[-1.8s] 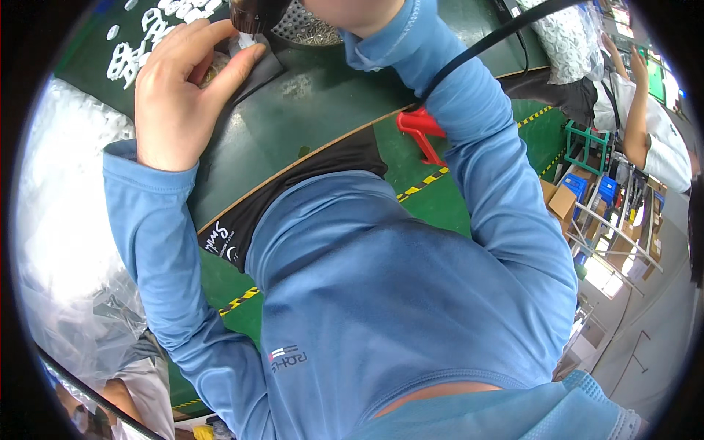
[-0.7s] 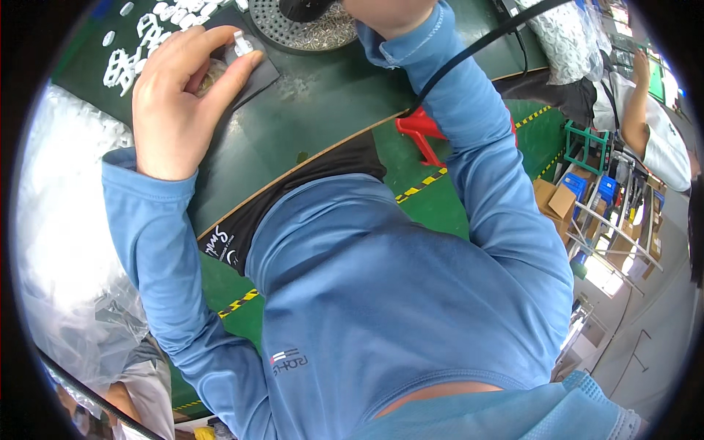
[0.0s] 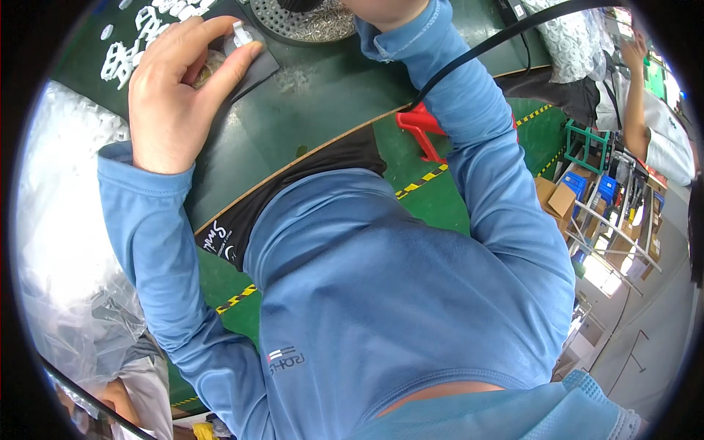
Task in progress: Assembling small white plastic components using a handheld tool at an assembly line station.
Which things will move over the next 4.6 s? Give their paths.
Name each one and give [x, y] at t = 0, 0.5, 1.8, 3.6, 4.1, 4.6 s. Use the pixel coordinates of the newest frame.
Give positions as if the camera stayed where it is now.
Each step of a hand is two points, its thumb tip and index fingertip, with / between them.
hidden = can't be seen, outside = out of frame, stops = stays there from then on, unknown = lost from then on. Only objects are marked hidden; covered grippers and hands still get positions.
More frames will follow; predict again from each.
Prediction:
black electric screwdriver: [299, 4] hidden [175, 50] hidden hidden hidden
left hand: [249, 52]/[230, 26] [246, 48]/[232, 22] [253, 44]/[216, 50] unknown

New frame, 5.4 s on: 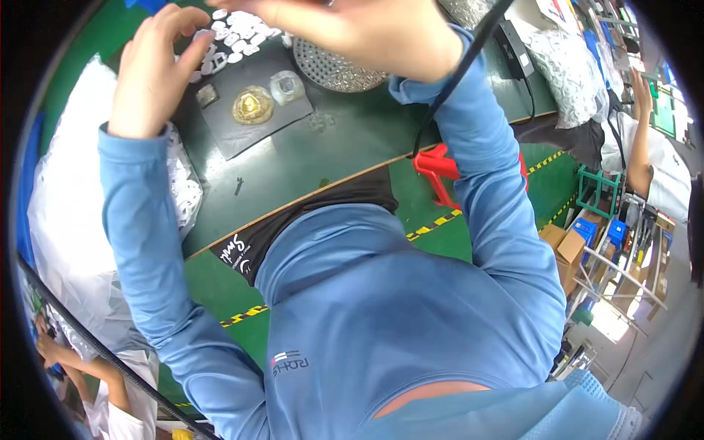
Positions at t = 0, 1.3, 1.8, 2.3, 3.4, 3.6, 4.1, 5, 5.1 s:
small white plastic base: hidden [290, 79] [282, 83] [284, 86] [277, 86] [279, 82] [287, 83] [275, 88] [276, 86]
small white plastic housing: hidden hidden hidden [163, 39] [175, 19] [177, 18] [177, 17] [200, 21] [203, 21]
left hand: [201, 32]/[198, 20] [187, 52]/[186, 43] [189, 52]/[188, 43] [164, 47]/[159, 46] [173, 19]/[170, 8] [171, 19]/[168, 11] [170, 21]/[167, 18] [183, 30]/[183, 24] [186, 32]/[187, 27]
right hand: [271, 5]/outside [314, 73]/[307, 60] [287, 76]/[286, 62] [282, 85]/[283, 75] [276, 84]/[284, 73] [282, 92]/[274, 76] [275, 84]/[282, 72] stops

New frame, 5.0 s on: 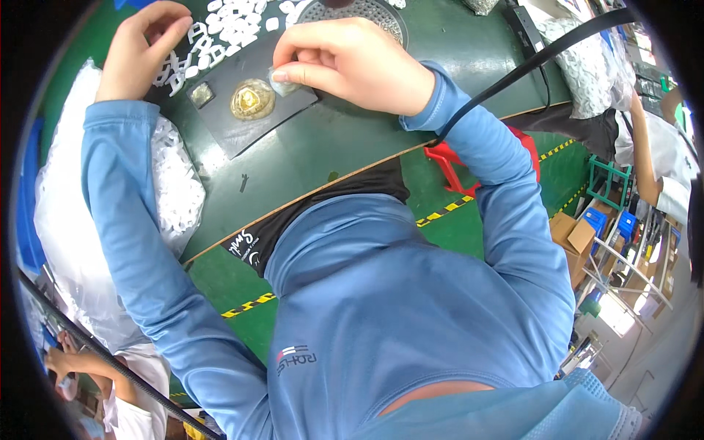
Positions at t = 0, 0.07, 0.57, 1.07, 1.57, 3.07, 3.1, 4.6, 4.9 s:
black electric screwdriver: hidden hidden hidden hidden hidden [341, 19] [339, 20] [304, 41] [305, 46]
small white plastic housing: [196, 15] [199, 16] [224, 21] [293, 67] [284, 70] stops
left hand: [179, 26]/[180, 19] [183, 27]/[183, 22] [193, 23]/[213, 11] [182, 31]/[193, 26] [185, 39]/[195, 31] [292, 82]/[276, 65] [292, 81]/[276, 65] stops
right hand: [280, 77]/[285, 65] [279, 77]/[285, 63] [252, 38]/outside [298, 78]/[284, 52] [301, 74]/[290, 53] unknown

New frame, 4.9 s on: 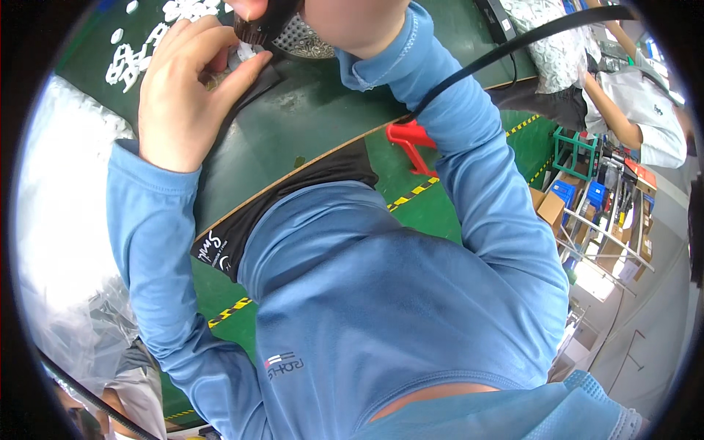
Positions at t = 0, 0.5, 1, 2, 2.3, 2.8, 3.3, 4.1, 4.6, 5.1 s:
black electric screwdriver: [269, 20] [278, 13] [302, 6] [296, 4] [260, 16] [236, 31] [227, 38] outside outside outside
small white plastic housing: [245, 52] [246, 51] [243, 51] [245, 49] [248, 49] [253, 49] [258, 50] [243, 53] [222, 13] hidden
left hand: [257, 58]/[232, 45] [260, 56]/[233, 44] [251, 59]/[238, 38] [257, 61]/[239, 42] [263, 58]/[232, 49] [262, 55]/[207, 67] [256, 59]/[229, 44] [261, 56]/[250, 33] [193, 26]/[214, 14] unknown

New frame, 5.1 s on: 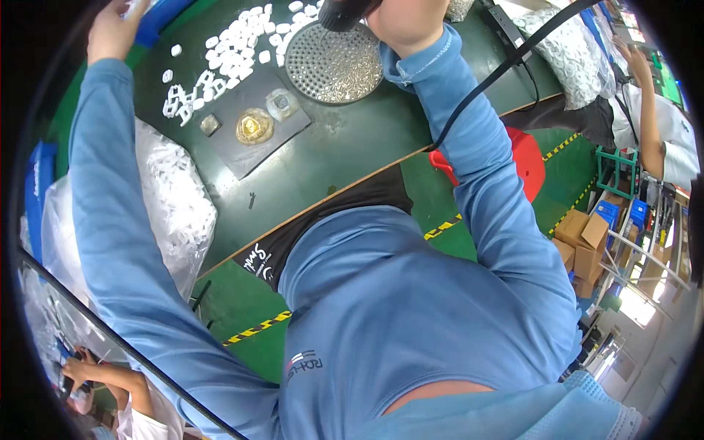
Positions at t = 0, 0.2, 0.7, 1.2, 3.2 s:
black electric screwdriver: [345, 12] [314, 22] [314, 26] hidden hidden
small white plastic base: hidden hidden [201, 82] [285, 124] [247, 131]

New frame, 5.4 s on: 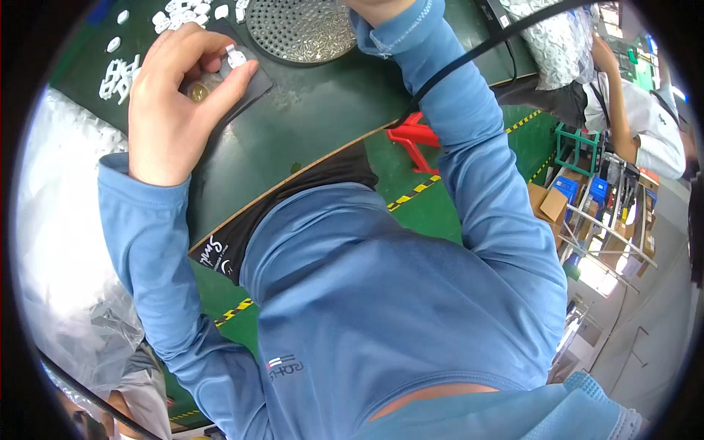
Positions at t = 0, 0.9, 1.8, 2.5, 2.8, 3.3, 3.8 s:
black electric screwdriver: hidden hidden [252, 29] [245, 30] [278, 12] [273, 12] [270, 18]

